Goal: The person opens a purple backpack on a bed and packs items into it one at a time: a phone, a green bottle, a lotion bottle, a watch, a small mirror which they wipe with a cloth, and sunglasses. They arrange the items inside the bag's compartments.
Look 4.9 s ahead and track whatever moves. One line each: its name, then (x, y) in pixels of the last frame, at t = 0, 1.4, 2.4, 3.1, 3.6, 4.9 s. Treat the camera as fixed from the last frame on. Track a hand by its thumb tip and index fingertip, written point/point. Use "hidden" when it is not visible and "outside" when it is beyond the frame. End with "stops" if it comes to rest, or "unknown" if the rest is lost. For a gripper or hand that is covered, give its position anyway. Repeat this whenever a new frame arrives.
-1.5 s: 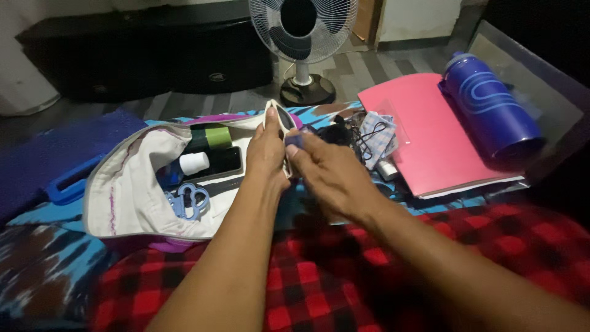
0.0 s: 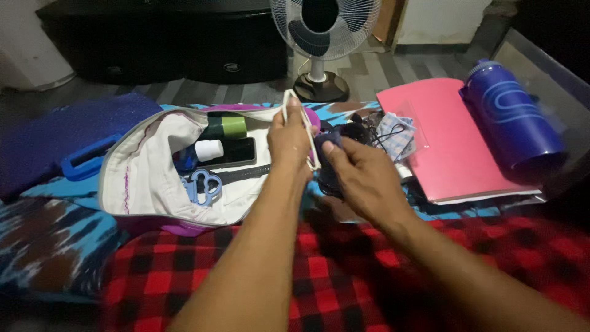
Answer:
white-framed sunglasses: (304, 129) (292, 131) (285, 134) (289, 136) (278, 117) (308, 134)
dark blue cloth: (326, 157) (312, 163) (297, 146) (301, 151) (303, 152) (344, 119)
left hand: (293, 98)/(305, 109) (276, 103)/(285, 109) (266, 105)/(273, 107) (270, 108)/(285, 115) (262, 92)/(275, 99) (292, 102)/(306, 112)
right hand: (326, 145)/(324, 156) (316, 154)/(313, 176) (299, 138)/(302, 161) (300, 139)/(306, 163) (304, 143)/(315, 171) (360, 97)/(342, 107)

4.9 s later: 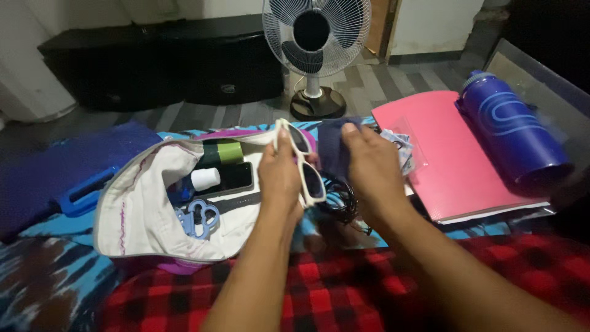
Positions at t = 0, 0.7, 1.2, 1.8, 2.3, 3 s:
white-framed sunglasses: (301, 160) (305, 152) (306, 156) (277, 141) (287, 140) (295, 148)
dark blue cloth: (334, 148) (315, 141) (315, 146) (320, 176) (311, 194) (347, 187)
left hand: (283, 131)/(298, 139) (296, 124)/(309, 125) (295, 123)/(315, 124) (261, 120)/(274, 120) (274, 115)/(281, 113) (272, 126)/(271, 110)
right hand: (348, 125)/(332, 135) (315, 121)/(309, 126) (316, 126)/(311, 122) (331, 154)/(315, 143) (308, 163)/(302, 161) (328, 137)/(321, 161)

